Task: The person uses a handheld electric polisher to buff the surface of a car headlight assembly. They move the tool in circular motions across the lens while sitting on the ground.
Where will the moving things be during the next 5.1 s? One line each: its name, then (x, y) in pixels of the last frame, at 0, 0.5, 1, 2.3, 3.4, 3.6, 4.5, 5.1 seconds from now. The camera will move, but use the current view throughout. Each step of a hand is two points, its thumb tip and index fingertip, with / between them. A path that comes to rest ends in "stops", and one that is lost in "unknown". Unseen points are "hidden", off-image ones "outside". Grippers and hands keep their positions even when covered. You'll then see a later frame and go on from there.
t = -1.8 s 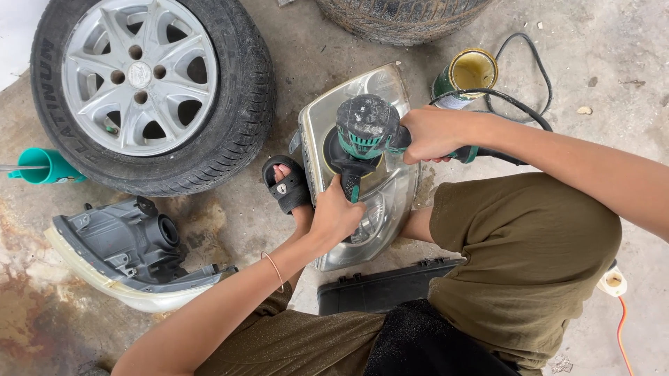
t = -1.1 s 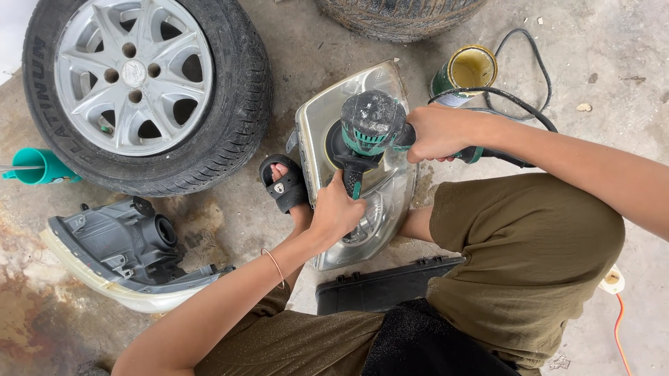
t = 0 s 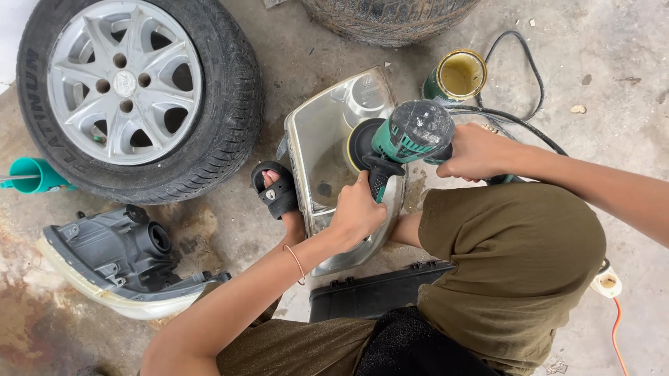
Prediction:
green and black electric polisher: (412, 139) (419, 140) (419, 136) (396, 52) (301, 85) (287, 92) (340, 109) (415, 106)
left hand: (375, 210)/(365, 180) (378, 207)/(372, 182) (378, 204)/(373, 180) (350, 124)/(357, 112) (285, 158)/(286, 150) (273, 167)/(280, 154) (314, 185)/(316, 168) (376, 182)/(377, 166)
right hand: (446, 171)/(457, 177) (449, 171)/(460, 175) (450, 170)/(461, 174) (436, 90)/(448, 94) (350, 115)/(350, 114) (335, 122)/(336, 119) (379, 144)/(382, 141) (448, 149)/(455, 147)

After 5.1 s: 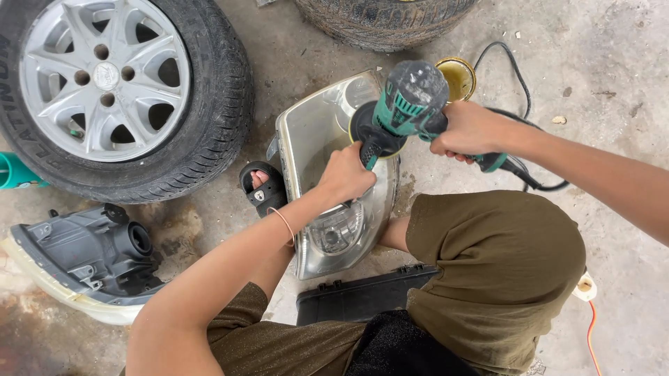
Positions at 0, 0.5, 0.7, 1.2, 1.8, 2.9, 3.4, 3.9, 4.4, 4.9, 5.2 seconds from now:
green and black electric polisher: (409, 108) (353, 130) (335, 131) (312, 147) (303, 172) (332, 143) (342, 142) (342, 125) (334, 64) (365, 90) (370, 98)
left hand: (368, 182)/(369, 167) (323, 203)/(323, 182) (314, 207)/(313, 187) (303, 217)/(301, 198) (305, 240)/(301, 218) (323, 216)/(320, 196) (326, 217)/(323, 199) (323, 200)/(321, 181) (304, 136)/(303, 129) (333, 169)/(335, 158) (330, 170)/(332, 151)
right hand: (440, 151)/(447, 149) (391, 166)/(395, 162) (375, 167)/(376, 164) (357, 177)/(356, 172) (353, 188)/(351, 181) (376, 169)/(376, 162) (388, 170)/(386, 164) (386, 157)/(388, 153) (380, 100)/(377, 98) (402, 131)/(406, 128) (406, 139)/(409, 134)

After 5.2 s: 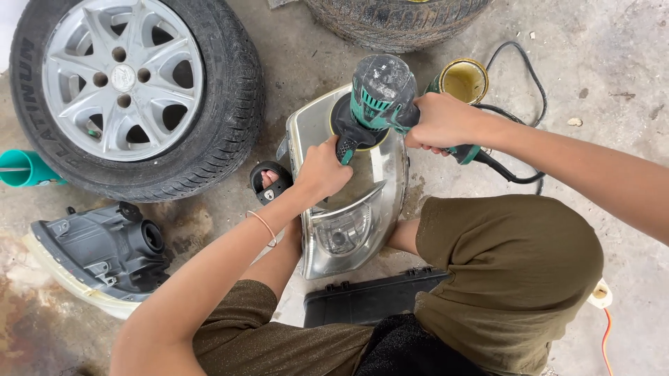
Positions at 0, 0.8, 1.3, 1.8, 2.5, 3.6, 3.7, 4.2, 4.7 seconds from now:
green and black electric polisher: (382, 101) (386, 60) (359, 70) (294, 91) (318, 89) (375, 90) (369, 87) (358, 107) (367, 141)
left hand: (340, 173)/(343, 154) (336, 127)/(342, 119) (317, 140)/(321, 130) (277, 167)/(278, 152) (292, 158)/(295, 144) (329, 153)/(328, 123) (322, 148)/(320, 120) (314, 159)/(310, 135) (295, 159)/(309, 135)
right hand: (418, 143)/(420, 138) (422, 105)/(423, 103) (395, 112)/(397, 110) (332, 129)/(337, 128) (353, 127)/(357, 125) (403, 139)/(407, 134) (396, 137)/(401, 135) (382, 159)/(391, 161) (364, 204)/(365, 201)

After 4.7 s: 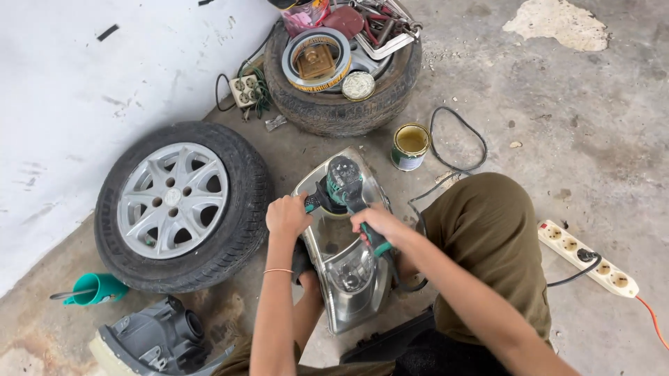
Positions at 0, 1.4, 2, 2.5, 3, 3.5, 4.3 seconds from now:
green and black electric polisher: (346, 189) (372, 197) (378, 199) (369, 176) (355, 166) (367, 189) (322, 232)
left hand: (299, 216)/(307, 198) (314, 202)/(320, 193) (320, 202)/(325, 193) (313, 184)/(319, 175) (305, 178)/(309, 171) (311, 201)/(317, 191) (274, 254)/(276, 241)
right hand: (354, 232)/(355, 231) (367, 226)/(372, 219) (371, 232)/(373, 223) (362, 208)/(363, 200) (351, 195)/(351, 190) (362, 223)/(361, 215) (323, 270)/(328, 258)

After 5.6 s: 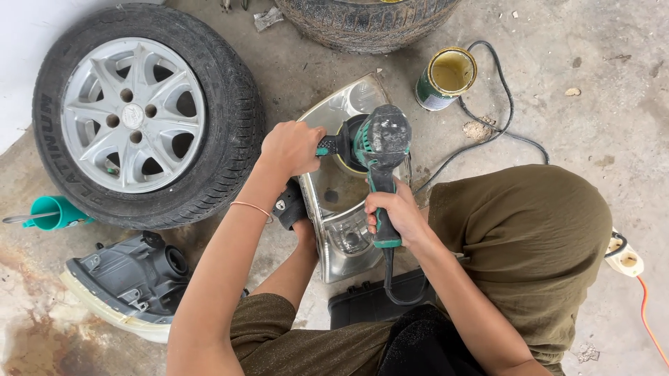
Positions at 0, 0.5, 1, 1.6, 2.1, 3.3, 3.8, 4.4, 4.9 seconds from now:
green and black electric polisher: (380, 146) (334, 131) (314, 122) (279, 162) (285, 187) (299, 228) (308, 231) (317, 226) (335, 210)
left hand: (305, 156)/(316, 139) (275, 150)/(285, 131) (259, 146)/(266, 126) (236, 188)/(242, 166) (249, 209)/(242, 197) (263, 246)/(257, 232) (273, 246)/(265, 231) (276, 241)/(268, 226) (281, 228)/(276, 212)
right hand: (368, 210)/(363, 185) (325, 189)/(328, 176) (307, 177)/(312, 168) (278, 215)/(286, 203) (289, 238)/(298, 217) (313, 282)/(315, 253) (320, 282)/(322, 251) (330, 281)/(329, 249) (350, 265)/(345, 247)

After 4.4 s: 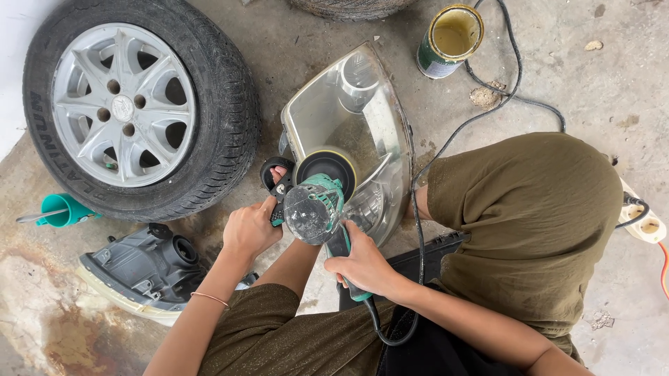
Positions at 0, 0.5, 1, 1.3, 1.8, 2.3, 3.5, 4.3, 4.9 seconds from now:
green and black electric polisher: (317, 211) (334, 195) (352, 183) (363, 173) (382, 161) (405, 146) (335, 190) (401, 152) (384, 72)
left hand: (278, 228)/(269, 214) (281, 215)/(275, 199) (291, 201)/(286, 175) (298, 193)/(293, 178) (306, 179)/(307, 163) (324, 154)/(327, 140) (280, 216)/(271, 199) (322, 168)/(322, 154) (305, 105)/(311, 94)
right hand: (331, 269)/(329, 235) (350, 252)/(344, 234) (373, 244)/(374, 226) (377, 232)/(378, 220) (389, 221)/(388, 206) (403, 210)/(402, 194) (357, 248)/(346, 215) (397, 217)/(396, 202) (370, 142)/(371, 135)

